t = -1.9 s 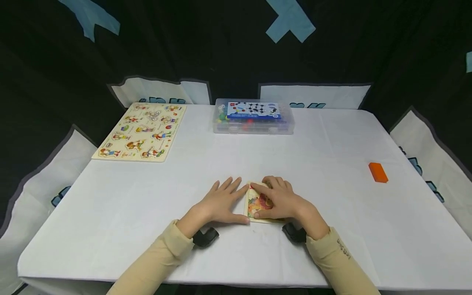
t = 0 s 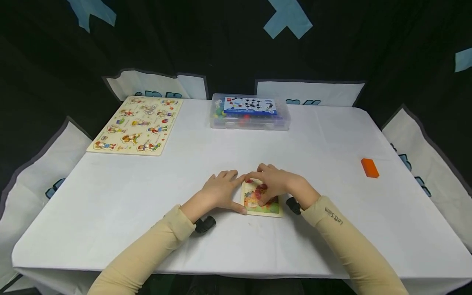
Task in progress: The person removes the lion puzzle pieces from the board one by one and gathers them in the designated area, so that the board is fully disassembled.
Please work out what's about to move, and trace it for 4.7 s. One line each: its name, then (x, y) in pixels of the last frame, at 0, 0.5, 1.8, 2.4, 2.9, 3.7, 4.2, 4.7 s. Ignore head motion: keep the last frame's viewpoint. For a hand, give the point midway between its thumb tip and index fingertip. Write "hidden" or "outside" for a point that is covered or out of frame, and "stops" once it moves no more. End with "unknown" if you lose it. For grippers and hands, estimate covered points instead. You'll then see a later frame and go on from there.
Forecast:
cream corner puzzle piece with pink mark: (250, 184) (250, 184) (252, 182) (251, 185) (251, 186) (287, 176) (286, 182) hidden
right hand: (245, 191) (246, 189) (246, 185) (245, 184) (247, 184) (279, 175) (280, 176) (272, 176)

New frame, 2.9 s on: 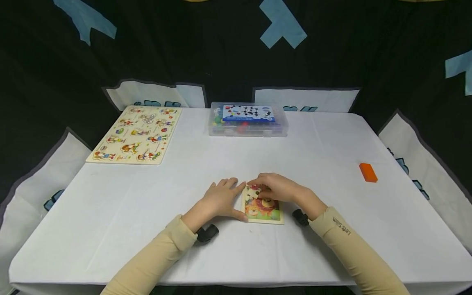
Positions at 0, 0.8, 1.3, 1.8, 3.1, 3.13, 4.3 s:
cream corner puzzle piece with pink mark: (251, 193) (286, 181) (286, 187) hidden hidden hidden hidden
cream edge puzzle piece with red mane top: hidden (262, 191) (262, 191) (262, 191) (262, 191) (262, 191) (276, 185)
right hand: (247, 190) (279, 181) (279, 182) (272, 182) (251, 195) (251, 194) (268, 186)

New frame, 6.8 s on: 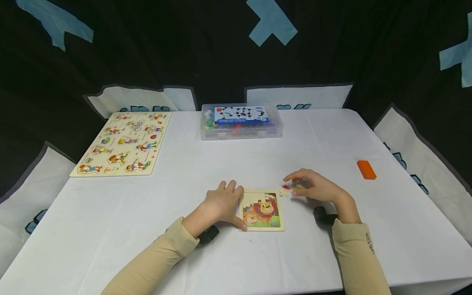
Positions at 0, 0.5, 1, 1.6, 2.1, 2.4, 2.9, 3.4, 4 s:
corner puzzle piece with mane and dark leaves: (271, 197) (271, 197) (271, 197) (271, 197) (275, 195) (276, 195) (303, 176) (328, 182) hidden
right hand: (281, 187) (261, 198) (261, 199) (262, 204) (267, 197) (270, 196) (295, 179) (319, 185) (297, 183)

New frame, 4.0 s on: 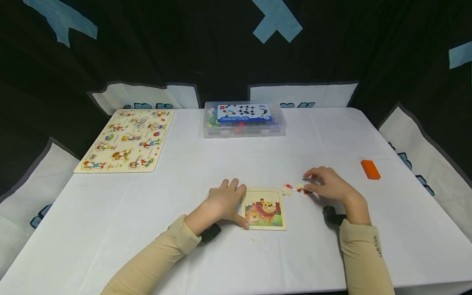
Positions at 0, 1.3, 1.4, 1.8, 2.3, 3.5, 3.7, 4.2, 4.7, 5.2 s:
right hand: (299, 183) (251, 207) stops

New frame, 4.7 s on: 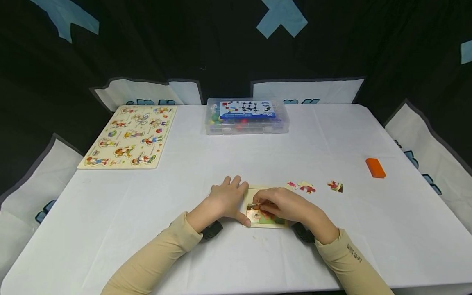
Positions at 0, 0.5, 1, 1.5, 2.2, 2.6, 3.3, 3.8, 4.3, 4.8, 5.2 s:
puzzle piece with foliage and orange cub ear: (254, 206) (254, 206) (257, 201) (282, 183) (295, 205) (294, 204) hidden hidden hidden hidden hidden
right hand: (252, 206) (253, 205) (255, 196) (278, 186) (293, 204) (294, 206) (260, 204) stops

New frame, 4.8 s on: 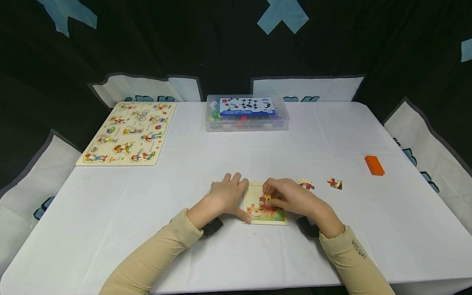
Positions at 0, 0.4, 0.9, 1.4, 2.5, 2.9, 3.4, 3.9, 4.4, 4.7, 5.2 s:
red and yellow lion face puzzle piece: (266, 200) (266, 200) (270, 196) (298, 186) (316, 205) stops
edge puzzle piece with lion cheek and mane: (276, 202) (276, 202) (276, 202) (276, 202) (276, 202) (276, 202) (276, 203) (276, 202) (276, 202) (284, 194) (323, 192)
right hand: (259, 199) (259, 199) (263, 194) (295, 183) (284, 185) (268, 199) (270, 205) (270, 203) (270, 204) (278, 194) (316, 191)

